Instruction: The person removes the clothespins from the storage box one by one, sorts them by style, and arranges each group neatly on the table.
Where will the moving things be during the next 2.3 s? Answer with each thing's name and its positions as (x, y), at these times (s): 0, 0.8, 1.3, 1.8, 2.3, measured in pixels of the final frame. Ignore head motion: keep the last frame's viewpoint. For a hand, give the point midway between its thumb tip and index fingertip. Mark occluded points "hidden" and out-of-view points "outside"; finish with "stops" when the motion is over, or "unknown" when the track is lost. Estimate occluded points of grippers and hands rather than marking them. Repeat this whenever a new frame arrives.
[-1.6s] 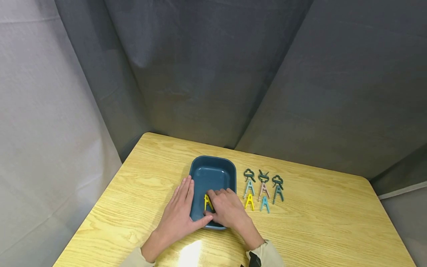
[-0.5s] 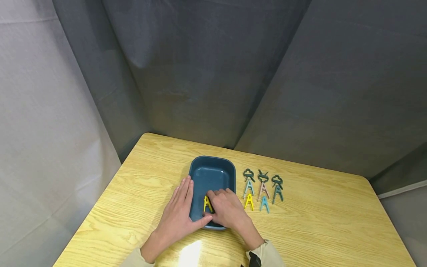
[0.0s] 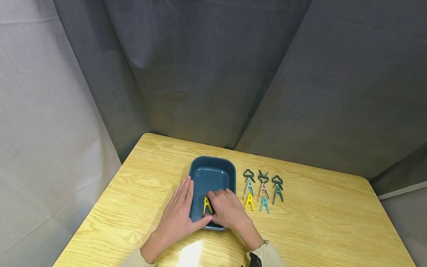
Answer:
yellow clothespin: (207, 204) (207, 205) (210, 203) (220, 197) (244, 196)
right hand: (214, 205) (211, 206) (213, 204) (224, 198) (247, 197)

